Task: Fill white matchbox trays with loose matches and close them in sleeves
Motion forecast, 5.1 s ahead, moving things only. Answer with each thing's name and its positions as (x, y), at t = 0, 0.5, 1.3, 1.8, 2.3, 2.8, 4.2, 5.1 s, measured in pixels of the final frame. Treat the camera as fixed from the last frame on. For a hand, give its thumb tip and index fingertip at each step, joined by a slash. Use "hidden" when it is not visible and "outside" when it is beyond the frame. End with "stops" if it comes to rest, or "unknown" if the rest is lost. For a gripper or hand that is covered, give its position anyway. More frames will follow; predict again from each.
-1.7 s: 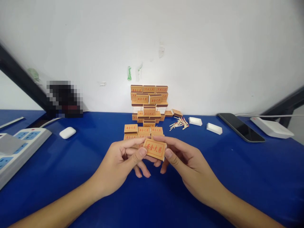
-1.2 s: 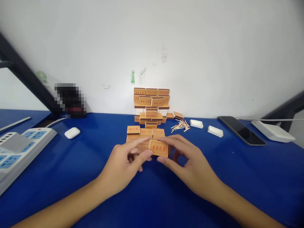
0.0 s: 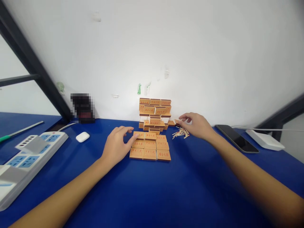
orange matchbox sleeve: (179, 122) (180, 122) (185, 149) stops
white matchbox tray: hidden hidden (196, 130) (168, 151) (166, 152) (166, 151) (164, 154) (171, 161)
small bunch of matches: hidden hidden hidden hidden hidden (186, 131) (162, 156) (166, 167)
left hand: (136, 134)/(134, 130) (135, 134)/(135, 131) (139, 137)/(140, 135) (159, 164)/(160, 145) (157, 161)/(158, 148) (155, 158)/(157, 147) (159, 162)/(161, 153) (164, 172)/(166, 159)
right hand: (178, 122)/(179, 122) (176, 120)/(186, 129) (198, 133)/(199, 129) (168, 158)/(166, 152) (175, 145)/(173, 141) (186, 130)/(194, 138) (168, 157)/(168, 160) (168, 170)/(168, 172)

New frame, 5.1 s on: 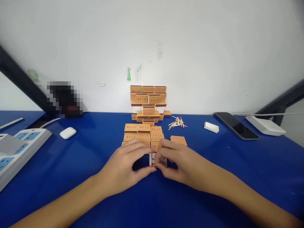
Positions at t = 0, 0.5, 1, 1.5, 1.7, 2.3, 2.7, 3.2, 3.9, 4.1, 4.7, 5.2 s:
right hand: (160, 164)/(159, 168) (160, 165)/(158, 168) (158, 158)/(160, 160) (163, 158)/(161, 163) (162, 158)/(162, 163) (181, 123)/(177, 121) (172, 126)/(172, 128) (175, 125)/(175, 127) (176, 128)/(177, 131) (175, 127)/(175, 130) (174, 128)/(174, 130) (170, 128)/(170, 126)

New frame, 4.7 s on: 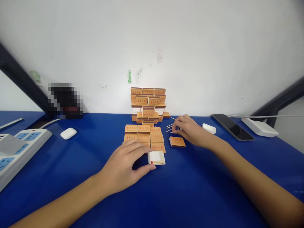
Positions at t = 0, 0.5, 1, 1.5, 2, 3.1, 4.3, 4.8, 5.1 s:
white matchbox tray: (156, 158) (156, 158) (156, 158) (157, 158) (157, 158) (156, 156) (155, 149) (153, 146) (153, 146)
small bunch of matches: (170, 128) (170, 127) (171, 132) (172, 133) (172, 132) (169, 129) (157, 138) (155, 142) (155, 143)
left hand: (154, 165)/(155, 152) (154, 166)/(155, 152) (155, 165)/(155, 152) (155, 166)/(155, 152) (155, 166)/(154, 153) (155, 164)/(155, 152) (153, 155)/(150, 144) (151, 153)/(149, 140) (151, 154)/(150, 141)
right hand: (173, 129)/(173, 131) (170, 129)/(169, 127) (171, 130)/(174, 133) (171, 132)/(174, 134) (172, 131)/(173, 135) (171, 130)/(160, 127) (156, 138)/(158, 137) (155, 142)/(156, 139) (155, 142)/(157, 139)

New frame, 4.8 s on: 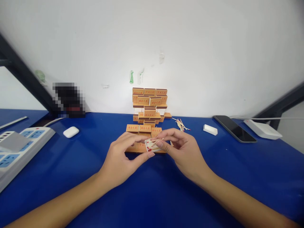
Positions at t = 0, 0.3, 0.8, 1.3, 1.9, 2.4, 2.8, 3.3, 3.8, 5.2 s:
small bunch of matches: (156, 142) (155, 143) (158, 141) (158, 142) (157, 145) (156, 146) (156, 146) (155, 149) stops
right hand: (156, 141)/(157, 139) (156, 142)/(158, 139) (160, 139)/(162, 137) (158, 142)/(162, 140) (159, 142)/(160, 143) (163, 146)/(159, 142) (165, 143)/(161, 145) (163, 147)/(160, 150) (161, 153)/(156, 148) (169, 134)/(167, 138)

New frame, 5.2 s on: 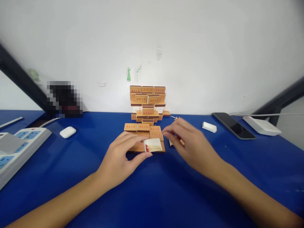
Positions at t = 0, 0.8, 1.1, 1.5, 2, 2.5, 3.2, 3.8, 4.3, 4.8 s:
white matchbox tray: (153, 145) (155, 149) (154, 149) (154, 148) (153, 148) (153, 148) (154, 150) (156, 154) (154, 151) (154, 151)
small bunch of matches: hidden (182, 125) (184, 132) (184, 134) (183, 134) (184, 134) (170, 140) (156, 154) (154, 154) hidden
left hand: (150, 152)/(149, 140) (152, 157)/(152, 143) (151, 157)/(151, 142) (150, 155)/(150, 142) (150, 156)/(150, 142) (151, 155)/(149, 143) (151, 158)/(151, 146) (155, 162)/(156, 148) (152, 159)/(153, 145) (153, 158)/(153, 146)
right hand: (168, 132)/(165, 136) (180, 128)/(187, 133) (184, 131)/(190, 136) (182, 135)/(193, 140) (183, 134)/(190, 141) (185, 135)/(190, 140) (174, 142)/(174, 143) (162, 148)/(160, 153) (187, 131)/(189, 133) (190, 138)/(190, 140)

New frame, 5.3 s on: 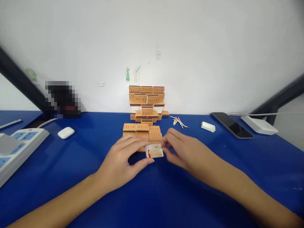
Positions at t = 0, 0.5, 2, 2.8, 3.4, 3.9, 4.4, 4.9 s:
small bunch of matches: hidden hidden (161, 136) (156, 148) (155, 149) (160, 144) (154, 145) (153, 147)
left hand: (153, 159)/(154, 147) (153, 158)/(153, 145) (151, 157)/(151, 143) (151, 157)/(151, 143) (151, 156)/(152, 143) (151, 156)/(151, 142) stops
right hand: (167, 147)/(165, 149) (175, 128)/(176, 133) (164, 138)/(166, 142) (164, 146)/(163, 149) (164, 146)/(160, 148) (167, 143)/(161, 145) (161, 146)/(158, 145) (171, 139)/(164, 139)

